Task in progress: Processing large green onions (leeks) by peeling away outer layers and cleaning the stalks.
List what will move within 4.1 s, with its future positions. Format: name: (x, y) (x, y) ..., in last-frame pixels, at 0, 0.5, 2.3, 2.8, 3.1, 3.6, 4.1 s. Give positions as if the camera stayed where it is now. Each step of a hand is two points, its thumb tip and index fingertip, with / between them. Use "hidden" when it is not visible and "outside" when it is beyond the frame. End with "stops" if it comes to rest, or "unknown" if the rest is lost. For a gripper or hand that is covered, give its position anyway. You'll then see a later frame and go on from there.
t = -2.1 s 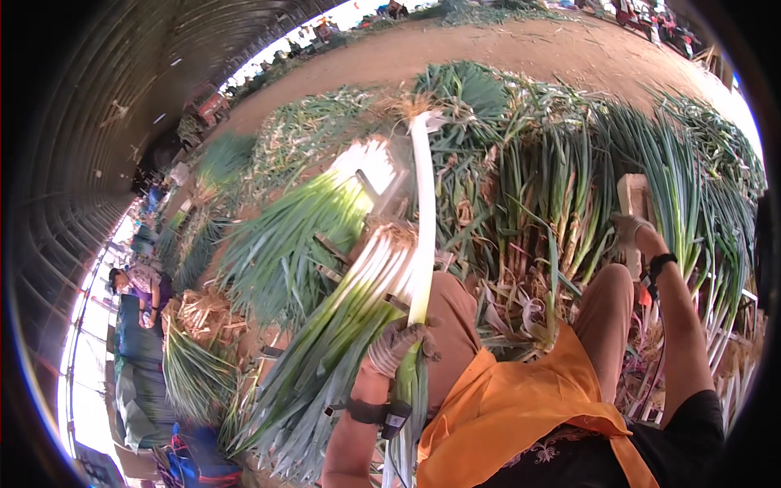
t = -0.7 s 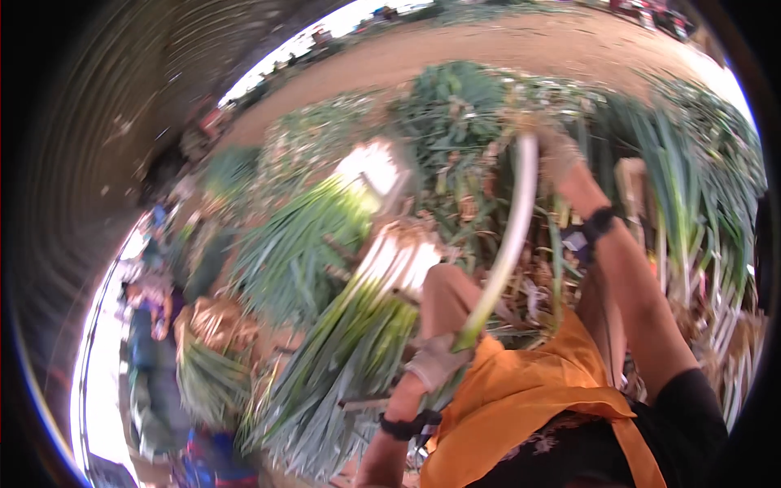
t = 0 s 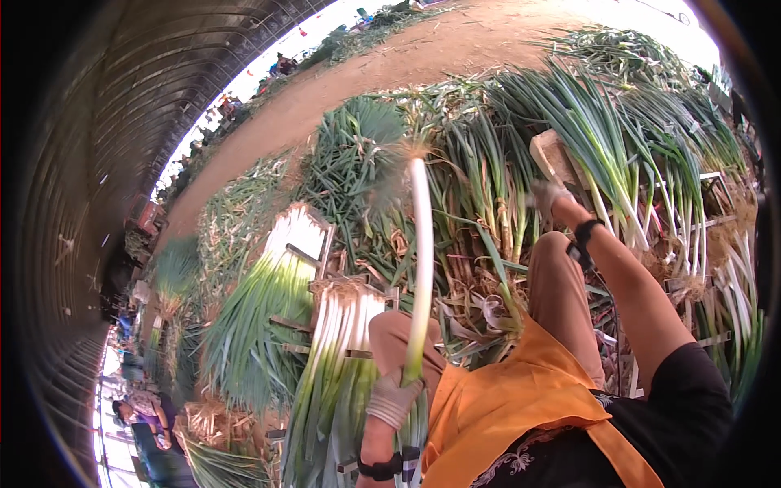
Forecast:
large green onion: (417, 335) (411, 333) (350, 366) (353, 369) (358, 367) hidden hidden
left hand: (424, 382)/(420, 375) (417, 353)/(407, 351) (363, 398)/(357, 396) (364, 395)/(360, 395) (372, 393)/(370, 394) (390, 442)/(383, 439) (353, 390)/(336, 383)
right hand: (543, 205)/(540, 195) (509, 264)/(503, 262) (376, 342)/(370, 339) (378, 343)/(374, 342) (382, 348)/(376, 346) (360, 338)/(359, 336) (384, 344)/(381, 342)

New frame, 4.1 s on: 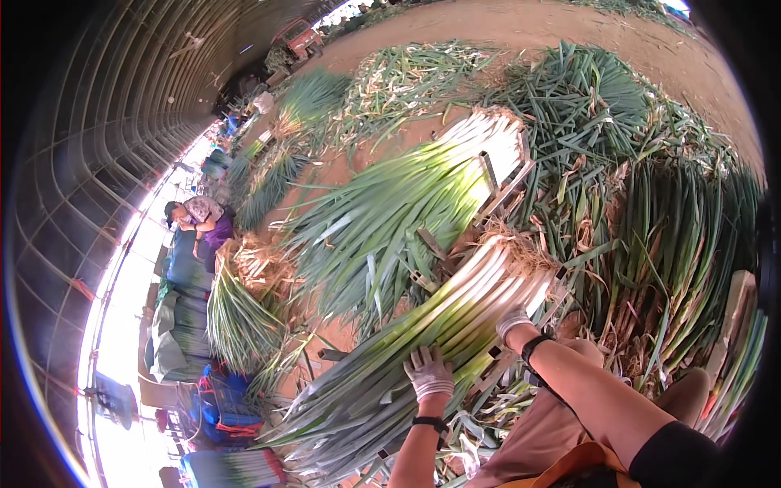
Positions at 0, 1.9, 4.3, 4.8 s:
left hand: (448, 365)/(435, 346) (566, 325)/(574, 320) (635, 370)/(644, 360) (702, 414)/(715, 375)
right hand: (508, 336)/(505, 329) (617, 321)/(611, 307) (691, 400)/(691, 389) unknown

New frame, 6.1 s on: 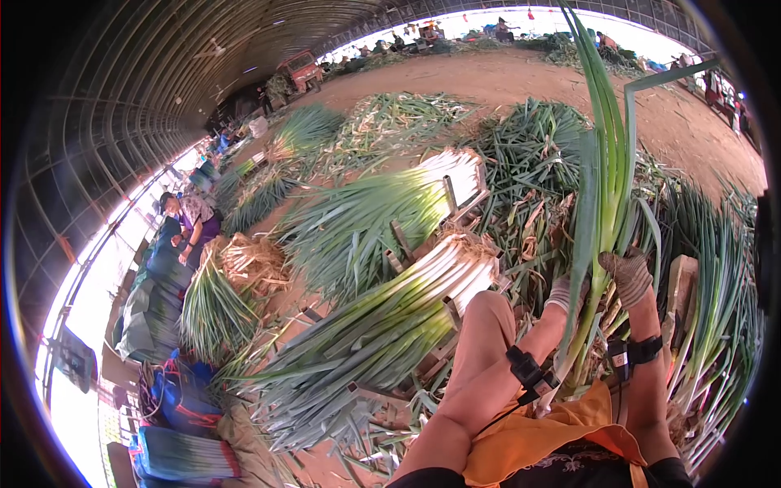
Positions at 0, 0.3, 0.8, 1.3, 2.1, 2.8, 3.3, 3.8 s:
large green onion: (604, 250) (588, 255) (596, 255) (622, 256) (600, 265) (629, 268) (618, 273) (613, 267)
left hand: (589, 277)/(597, 279) (560, 334)/(563, 336) (578, 318)/(578, 317) (564, 382)/(569, 384) (593, 284)/(598, 288) (681, 290)/(680, 294) (582, 337)/(580, 341) (552, 332)/(560, 323)
right hand: (601, 258)/(603, 250) (589, 251)/(588, 245) (596, 255)/(597, 251) (624, 253)/(619, 253) (592, 309)/(591, 309) (616, 284)/(612, 277) (610, 279)/(606, 272) (592, 280)/(596, 270)

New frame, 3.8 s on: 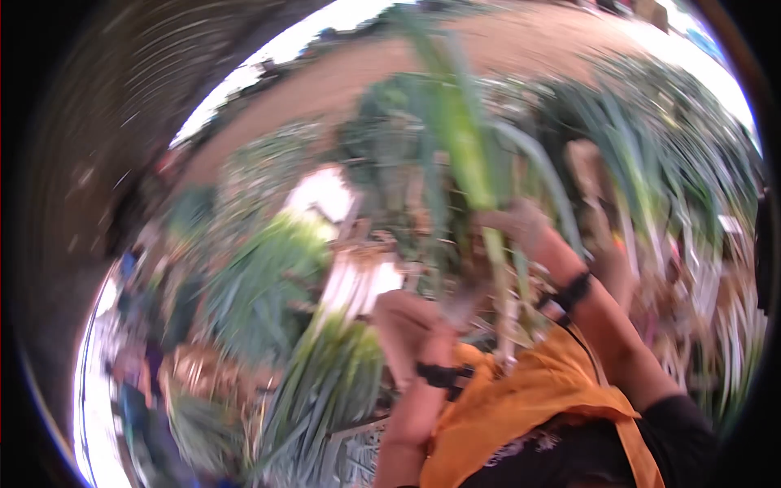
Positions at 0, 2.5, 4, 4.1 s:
large green onion: (484, 213) (393, 272) (399, 234) (398, 232)
left hand: (468, 298)/(472, 285) (399, 262)/(402, 271) (394, 227)/(405, 180) (395, 228)/(406, 181)
right hand: (467, 239)/(468, 226) (532, 305)/(526, 274) (489, 305)/(484, 303) (489, 305)/(484, 302)

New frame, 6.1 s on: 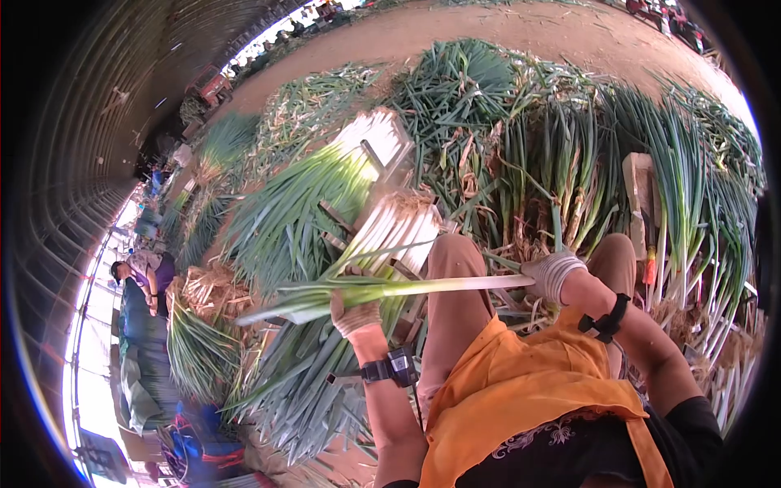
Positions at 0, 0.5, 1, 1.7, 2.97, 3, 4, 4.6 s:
large green onion: (381, 289) (309, 336) (374, 309) (344, 287) hidden hidden hidden hidden
left hand: (335, 290)/(343, 274) (233, 379)/(234, 347) (377, 344)/(360, 331) (330, 306)/(326, 303) (380, 317)/(375, 297) (382, 317)/(377, 296) (348, 381)/(319, 359) (359, 325)/(353, 315)
right hand: (534, 290)/(532, 282) (466, 281)/(460, 276) (497, 251)/(497, 250) (541, 249)/(543, 246) (523, 292)/(522, 289) (518, 286)/(515, 284) (392, 264)/(398, 269) (417, 268)/(414, 267)

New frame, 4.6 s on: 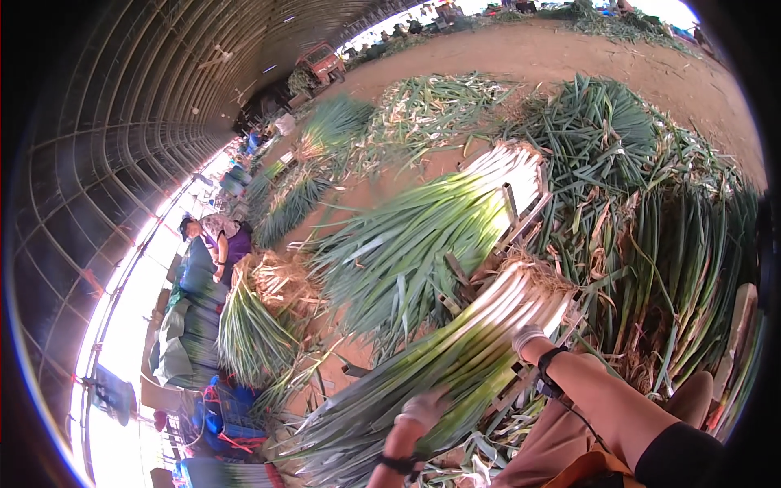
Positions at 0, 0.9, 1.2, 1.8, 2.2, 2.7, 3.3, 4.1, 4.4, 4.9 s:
large green onion: hidden hidden hidden hidden (629, 301) (646, 326) hidden (682, 349) (708, 371) (710, 320)
left hand: (448, 405)/(444, 389) (457, 374)/(454, 363) (491, 333)/(487, 322) (627, 308)/(629, 308) (633, 310)/(636, 308) (632, 323)/(628, 325) (625, 402)/(623, 388) (690, 390)/(688, 366) (701, 403)/(706, 385) (678, 359)/(684, 354)
right hand: (525, 350)/(522, 347) (520, 339)/(518, 333) (623, 384)/(624, 383) (602, 352)/(600, 349) (615, 341)/(611, 344) (632, 369)/(631, 373) (698, 392)/(698, 388) (665, 400)/(661, 390) (648, 417)/(652, 408) (707, 358)/(705, 347)

